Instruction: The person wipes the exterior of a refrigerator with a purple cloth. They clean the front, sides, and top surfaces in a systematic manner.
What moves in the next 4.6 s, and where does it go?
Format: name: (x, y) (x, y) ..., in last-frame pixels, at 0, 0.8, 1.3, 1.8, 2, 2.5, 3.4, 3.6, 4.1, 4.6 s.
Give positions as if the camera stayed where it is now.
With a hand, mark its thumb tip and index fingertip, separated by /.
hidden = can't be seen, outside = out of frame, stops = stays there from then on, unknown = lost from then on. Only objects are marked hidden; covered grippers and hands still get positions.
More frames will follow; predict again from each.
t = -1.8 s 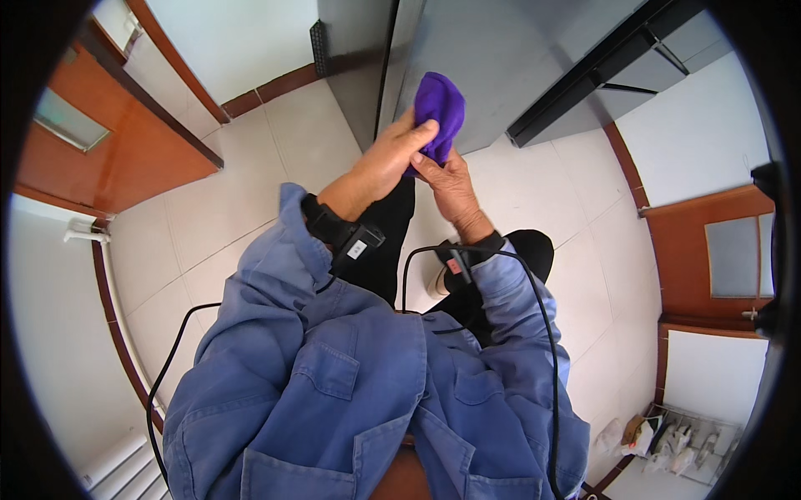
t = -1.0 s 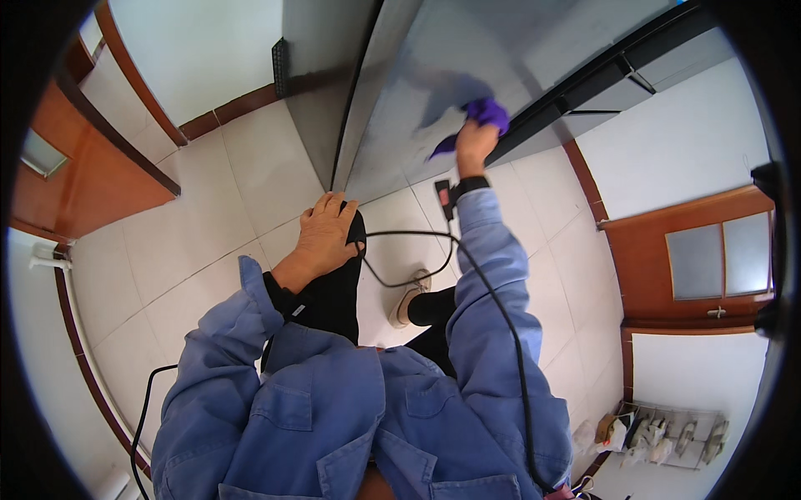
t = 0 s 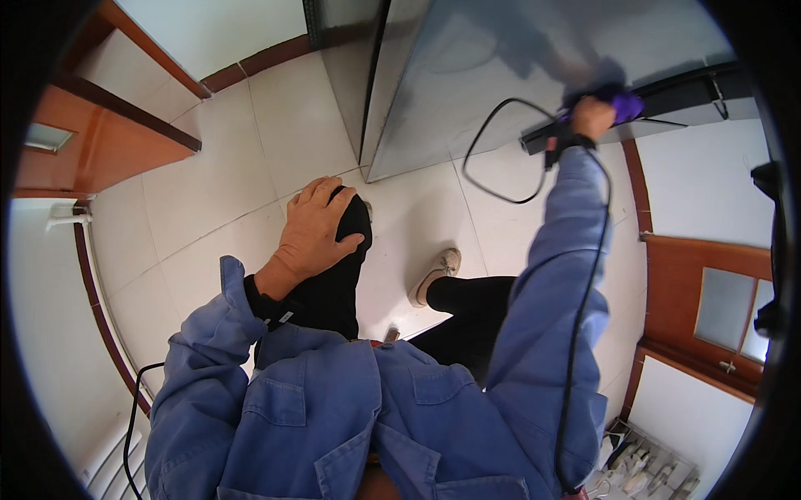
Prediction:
purple cloth: (619, 105) (516, 148) (504, 150) (369, 193) (393, 174) (459, 87) (541, 151) (539, 139) (526, 133) (537, 121)
left hand: (354, 237)/(352, 191) (353, 233)/(354, 185) (351, 232)/(351, 185) (342, 228)/(337, 185) (340, 232)/(334, 190) (343, 232)/(336, 190) (479, 309)/(513, 285) (511, 309)/(517, 289) (499, 273)/(504, 268) (499, 282)/(506, 270)
right hand: (587, 96)/(588, 105) (482, 139)/(482, 147) (482, 151)/(480, 150) (371, 184)/(367, 179) (391, 155)/(385, 152) (413, 99)/(430, 91) (583, 114)/(554, 94) (552, 111)/(544, 102) (554, 120)/(544, 108) (573, 114)/(556, 94)

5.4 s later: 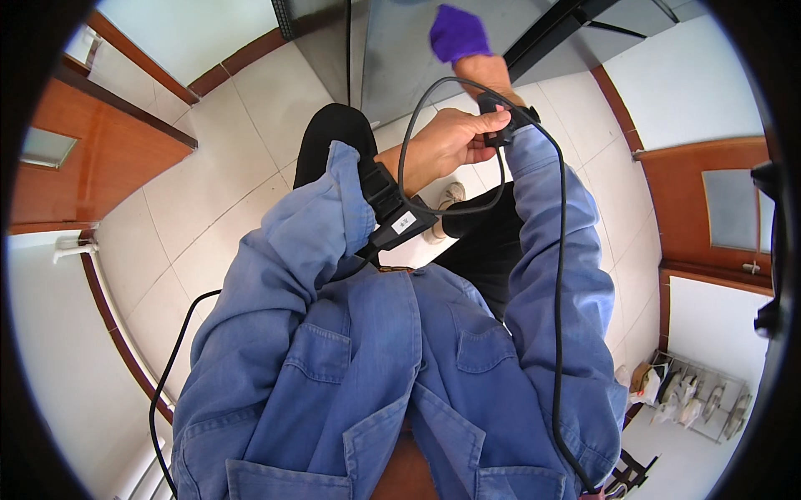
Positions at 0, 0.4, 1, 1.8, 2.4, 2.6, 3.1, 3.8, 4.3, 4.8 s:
purple cloth: (458, 34) (440, 42) (402, 45) (402, 62) (387, 110) (419, 34) (411, 48) (449, 35) (503, 27) (540, 32)
left hand: (505, 112)/(503, 125) (479, 117)/(478, 130) (475, 114)/(483, 121) (482, 123)/(488, 129) (475, 129)/(473, 138) (449, 111)/(474, 125) (436, 120)/(500, 117) (458, 111)/(505, 116) (475, 115)/(500, 129) (507, 142)/(499, 132)
right hand: (459, 68)/(458, 64) (461, 38)/(456, 26) (424, 37)/(418, 24) (423, 56)/(419, 44) (398, 89)/(397, 84) (439, 34)/(431, 28) (436, 12)/(408, 3) (466, 9)/(456, 2) (462, 21)/(463, 20) (504, 28)/(502, 20)

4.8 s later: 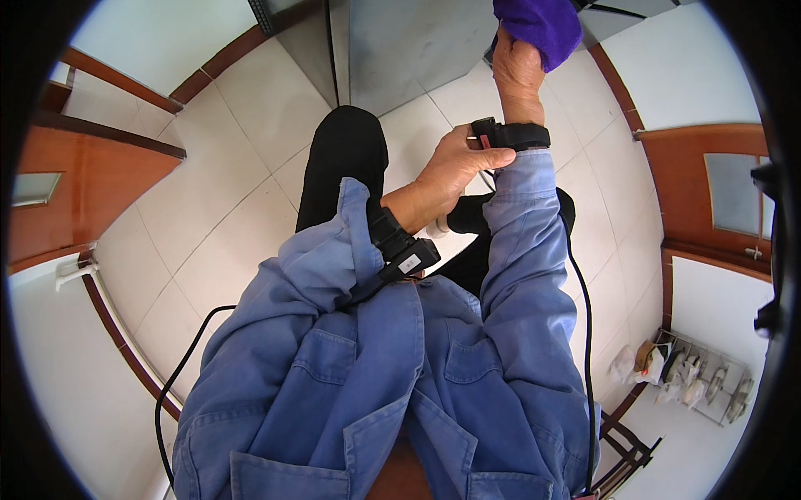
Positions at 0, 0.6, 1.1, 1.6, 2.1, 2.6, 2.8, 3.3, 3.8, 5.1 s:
purple cloth: (544, 25) (531, 46) (518, 47) (537, 44) (522, 64) (608, 52) (618, 36) (538, 90) (560, 66) (628, 80)
left hand: (510, 152)/(500, 137) (500, 146)/(497, 142) (497, 151)/(492, 163) (501, 158)/(497, 171) (506, 163)/(502, 153) (507, 212)/(519, 199) (508, 239)/(514, 232) (495, 212)/(506, 209) (529, 222)/(527, 197) (554, 179)/(548, 171)
right hand: (503, 21)/(501, 12) (539, 35)/(533, 26) (549, 36)/(529, 18) (520, 36)/(514, 29) (543, 65)/(546, 43) (630, 46)/(625, 34) (643, 32)/(637, 16) (561, 70)/(531, 43) (591, 67)/(574, 39) (663, 72)/(639, 49)

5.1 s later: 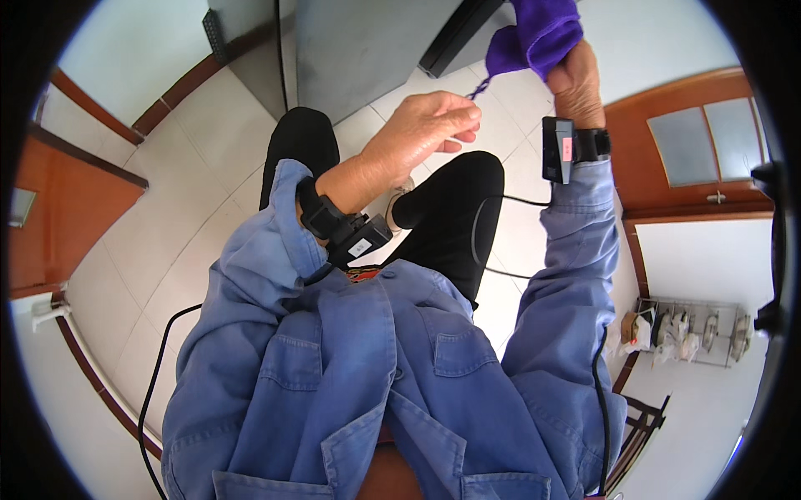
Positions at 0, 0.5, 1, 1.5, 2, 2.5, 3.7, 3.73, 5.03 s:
purple cloth: (536, 35) (436, 75) (440, 47) outside outside outside outside outside outside
left hand: (477, 106)/(476, 114) (432, 71)/(436, 65) (431, 36)/(436, 31) (471, 90)/(502, 112) (458, 77)/(508, 106) (438, 73)/(497, 88) (318, 153)/(299, 107) (318, 152)/(298, 107) (312, 150)/(297, 104)
right hand: (563, 19)/(540, 7) (453, 66)/(440, 58) (472, 38)/outside outside outside outside outside outside outside

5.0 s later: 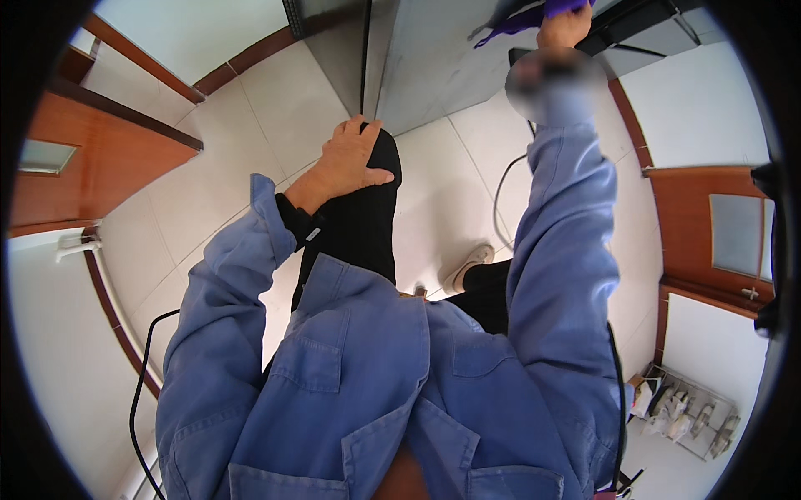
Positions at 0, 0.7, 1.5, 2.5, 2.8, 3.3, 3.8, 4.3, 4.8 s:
purple cloth: (538, 12) (495, 66) (421, 121) hidden outside hidden hidden hidden hidden
left hand: (384, 177)/(376, 123) (405, 163)/(408, 116) (422, 147)/(420, 110) (683, 214)/(672, 166) (708, 208)/(685, 163) (716, 155)/(687, 110) (708, 133)/(674, 87) (703, 127)/(657, 78) (683, 135)/(634, 84)
right hand: (560, 0)/outside (522, 53)/(516, 50) (425, 115)/(424, 113) unknown

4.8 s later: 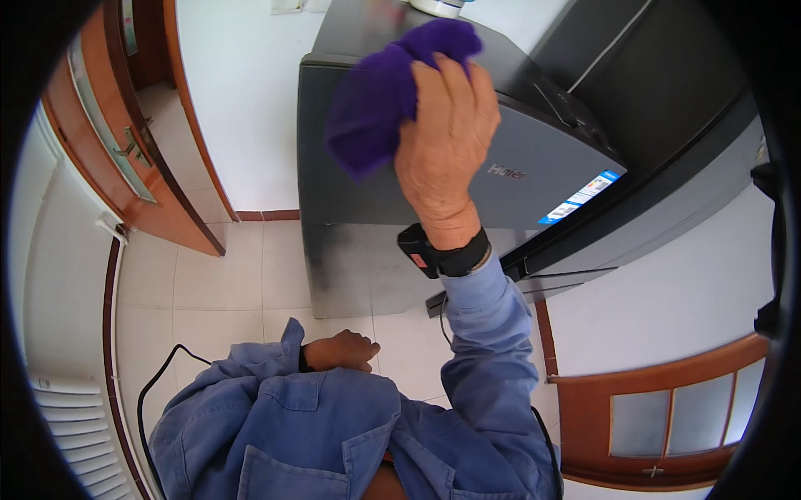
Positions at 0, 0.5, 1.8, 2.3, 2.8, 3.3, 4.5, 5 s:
purple cloth: (388, 94) (575, 146) (531, 221) (608, 259) (675, 196) (747, 132) (748, 152) (711, 193)
left hand: (369, 375)/(367, 352) (351, 367)/(344, 348) (374, 363)/(383, 348) (409, 390)/(418, 379) (456, 342)/(461, 333) (478, 312)/(481, 304) (521, 320)/(520, 313) (518, 332)/(517, 323)
right hand: (428, 111)/(423, 64) (588, 152)/(599, 132) (518, 226)/(540, 224) (612, 266)/(625, 254) (666, 195)/(680, 192) (735, 139)/(749, 130) (737, 157)/(743, 147) (697, 193)/(705, 188)

